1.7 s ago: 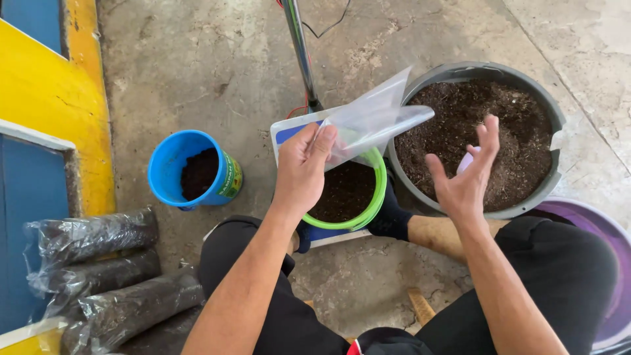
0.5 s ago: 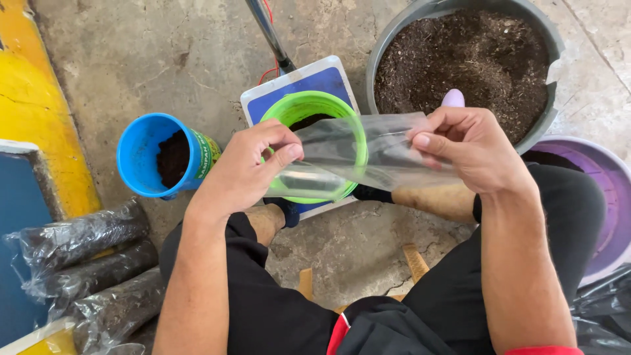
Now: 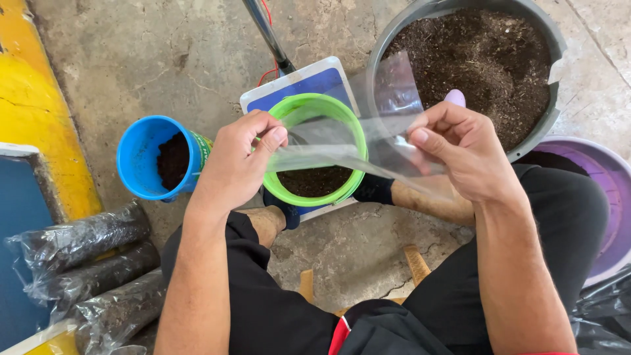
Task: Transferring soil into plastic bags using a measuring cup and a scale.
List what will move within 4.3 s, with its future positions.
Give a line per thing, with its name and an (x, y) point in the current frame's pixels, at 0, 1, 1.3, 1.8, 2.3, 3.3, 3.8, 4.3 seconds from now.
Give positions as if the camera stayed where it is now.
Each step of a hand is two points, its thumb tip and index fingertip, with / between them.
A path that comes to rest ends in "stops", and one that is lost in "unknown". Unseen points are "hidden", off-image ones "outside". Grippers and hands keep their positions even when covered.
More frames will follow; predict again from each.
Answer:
clear plastic bag: (363, 146) (373, 122) (380, 117) (359, 116) (333, 152) (334, 144) (323, 144) (352, 151)
left hand: (285, 134)/(282, 140) (410, 168)/(386, 142) (362, 133)/(365, 133) (324, 143)/(324, 137) (273, 109)/(284, 111) (301, 153)/(276, 148) (259, 128)/(244, 127) (309, 138)/(291, 143)
right hand: (418, 130)/(418, 132) (371, 151)/(391, 166) (371, 151)/(369, 145) (420, 124)/(416, 123) (375, 132)/(367, 133) (404, 118)/(398, 136) (406, 125)/(397, 139) (335, 205)/(327, 178)

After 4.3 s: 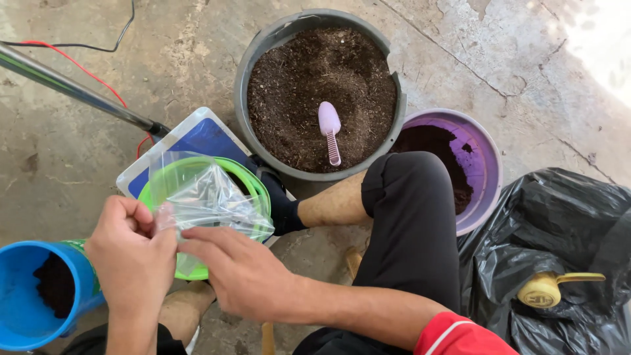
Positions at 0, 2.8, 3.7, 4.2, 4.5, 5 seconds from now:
clear plastic bag: (212, 202) (210, 215) (256, 48) (212, 23) (147, 100) (155, 236)
right hand: (213, 264)/(186, 246) (233, 244)/(200, 200) (297, 48)/(315, 50) (292, 23)/(292, 2) (260, 105)/(257, 59) (248, 245)/(228, 212)

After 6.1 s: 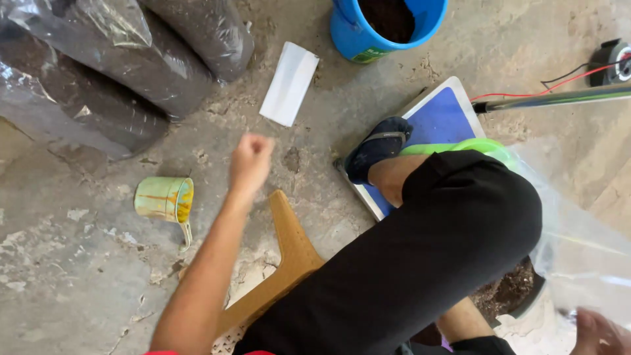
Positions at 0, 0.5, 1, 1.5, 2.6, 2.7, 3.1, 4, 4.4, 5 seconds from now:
clear plastic bag: (577, 242) (567, 300) (512, 260) (530, 234) (599, 246) (594, 249) (605, 260) (569, 268) (571, 258) (584, 260)
stained pale green measuring cup: (165, 199) (173, 207) (166, 194) (270, 68) outside outside outside (467, 178) (420, 162) (434, 168)
left hand: (273, 141)/(268, 145) (205, 239)/(180, 237) (197, 218)/(194, 218) (296, 170)/(278, 163) (626, 208)/(627, 187) (621, 215)/(619, 195) (616, 223)/(595, 206) (418, 139)/(429, 136) (375, 168)/(374, 157) (390, 169)/(385, 166)
right hand: (592, 319)/(589, 319) (623, 342)/(618, 340) (544, 303)/(544, 296) (515, 278)/(520, 267) (596, 295)/(606, 274) (596, 297)/(606, 270) (622, 293)/outside (575, 297)/(592, 283) (570, 288)/(594, 275) (577, 290)/(609, 279)

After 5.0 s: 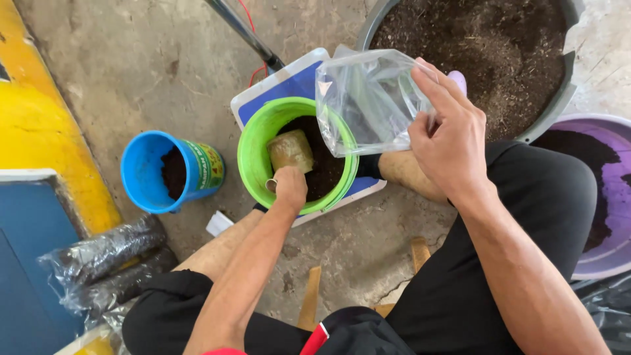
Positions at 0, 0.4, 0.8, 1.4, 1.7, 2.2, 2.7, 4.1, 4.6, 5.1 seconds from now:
clear plastic bag: (370, 102) (377, 98) (382, 97) (285, 116) (278, 118) (263, 163) (264, 153) (275, 151) (279, 149) (285, 158)
stained pale green measuring cup: (291, 152) (286, 150) (290, 159) (254, 164) (200, 186) (176, 226) (212, 207) (199, 178) (213, 156) (238, 146)
left hand: (295, 178)/(292, 181) (288, 176)/(279, 179) (280, 172)/(271, 190) (247, 195)/(256, 205) (200, 228)/(213, 237) (175, 292)/(183, 288) (209, 269)/(215, 262) (202, 238)/(201, 223) (231, 209)/(218, 206) (264, 199)/(247, 191)
right hand: (425, 112)/(417, 65) (429, 112)/(419, 67) (433, 113)/(428, 64) (347, 129)/(325, 71) (320, 129)/(303, 80) (288, 164)/(270, 135) (281, 160)/(263, 136) (302, 147)/(281, 115) (300, 149)/(282, 114) (296, 151)/(285, 112)

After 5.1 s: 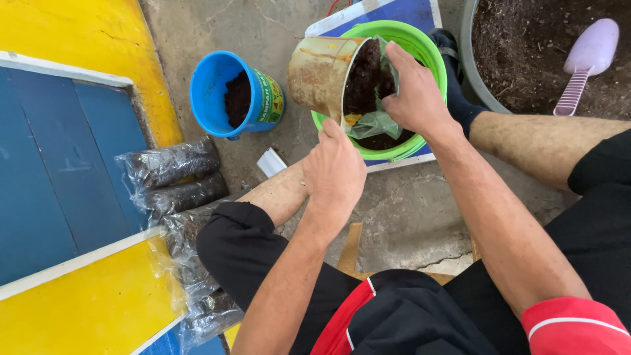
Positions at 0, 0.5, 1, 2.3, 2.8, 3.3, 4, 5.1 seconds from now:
clear plastic bag: (377, 104) (383, 111) (388, 111) (393, 129) (379, 100) (385, 99) (363, 87) (358, 95)
stained pale green measuring cup: (333, 79) (348, 77) (356, 75) (363, 79) (308, 58) (339, 41) (278, 28) (286, 33)
left hand: (349, 145)/(332, 132) (356, 150)/(342, 132) (357, 148)/(345, 126) (356, 147)/(350, 125) (339, 118)/(329, 100) (369, 106)/(348, 105) (310, 78)/(300, 75) (300, 81)/(286, 69)
right hand: (391, 97)/(391, 46) (393, 95)/(398, 48) (394, 94)/(405, 46) (382, 93)/(394, 57) (403, 103)/(404, 60) (412, 103)/(411, 60) (404, 96)/(393, 43) (425, 80)/(403, 69)

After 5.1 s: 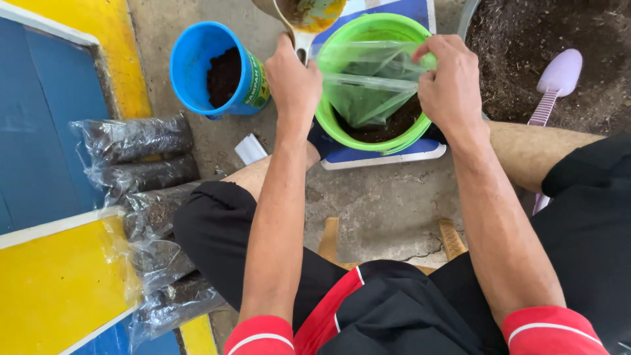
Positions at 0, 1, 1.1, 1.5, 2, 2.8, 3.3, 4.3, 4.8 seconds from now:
clear plastic bag: (370, 84) (357, 84) (357, 87) (369, 76) (366, 77) (368, 59) (375, 60) (381, 150) (381, 153)
stained pale green measuring cup: (304, 10) (317, 11) (317, 10) outside outside outside outside (255, 105) (328, 95)
left hand: (312, 63)/(298, 48) (323, 64)/(313, 57) (323, 60)/(311, 59) (337, 46)/(317, 37) (325, 50)/(315, 41) (348, 27)/(324, 10) (339, 18)/(326, 7) (286, 111)/(277, 93) (337, 147)/(326, 134)
right hand: (436, 76)/(418, 62) (369, 53)/(365, 33) (356, 59)/(362, 44) (389, 96)/(392, 82) (411, 87)/(407, 86) (408, 93)/(403, 90) (425, 82)/(412, 74) (491, 166)/(503, 131) (456, 162)/(436, 154)

